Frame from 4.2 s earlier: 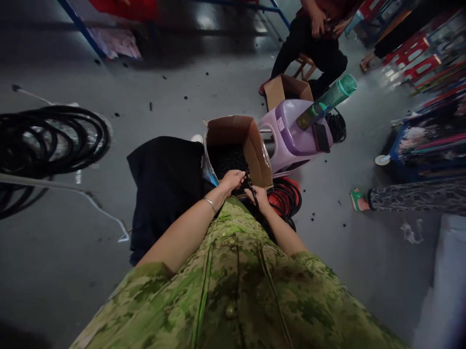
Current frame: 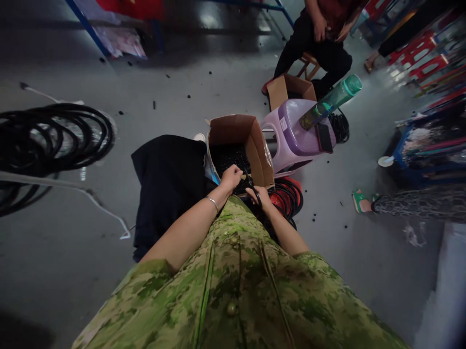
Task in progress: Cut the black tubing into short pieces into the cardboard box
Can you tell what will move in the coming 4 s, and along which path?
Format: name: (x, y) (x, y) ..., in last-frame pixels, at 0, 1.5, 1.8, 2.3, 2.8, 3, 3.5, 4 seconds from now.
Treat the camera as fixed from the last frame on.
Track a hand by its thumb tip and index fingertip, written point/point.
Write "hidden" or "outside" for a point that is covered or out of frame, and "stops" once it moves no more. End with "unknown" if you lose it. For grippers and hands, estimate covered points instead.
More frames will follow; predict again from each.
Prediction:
black-handled scissors: (253, 190) (254, 192) (255, 192) (256, 193) (257, 194) (257, 194) (252, 199) hidden
bunch of black tubing: hidden (240, 184) (244, 183) (247, 183) (252, 185) (252, 184) (238, 176) (241, 176)
right hand: (245, 188)/(251, 196) (249, 185)/(249, 195) (250, 185)/(250, 194) (250, 186)/(250, 194) (251, 185)/(253, 195) (251, 185)/(252, 194) (245, 200)/(247, 204) unknown

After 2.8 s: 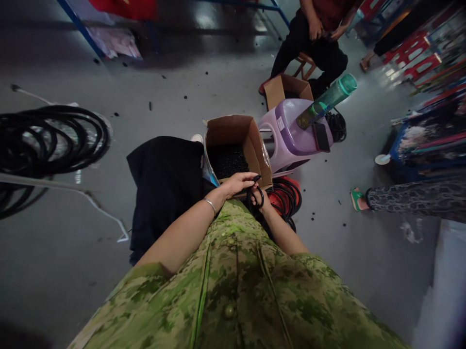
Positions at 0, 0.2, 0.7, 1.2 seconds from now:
bunch of black tubing: (250, 185) (250, 184) (236, 177) (240, 176)
left hand: (257, 184)/(260, 179) (257, 181)/(258, 175) (237, 159)/(237, 154) (241, 160)/(243, 160)
right hand: (250, 185)/(251, 195) (250, 186)/(251, 194) (244, 201)/(246, 205) unknown

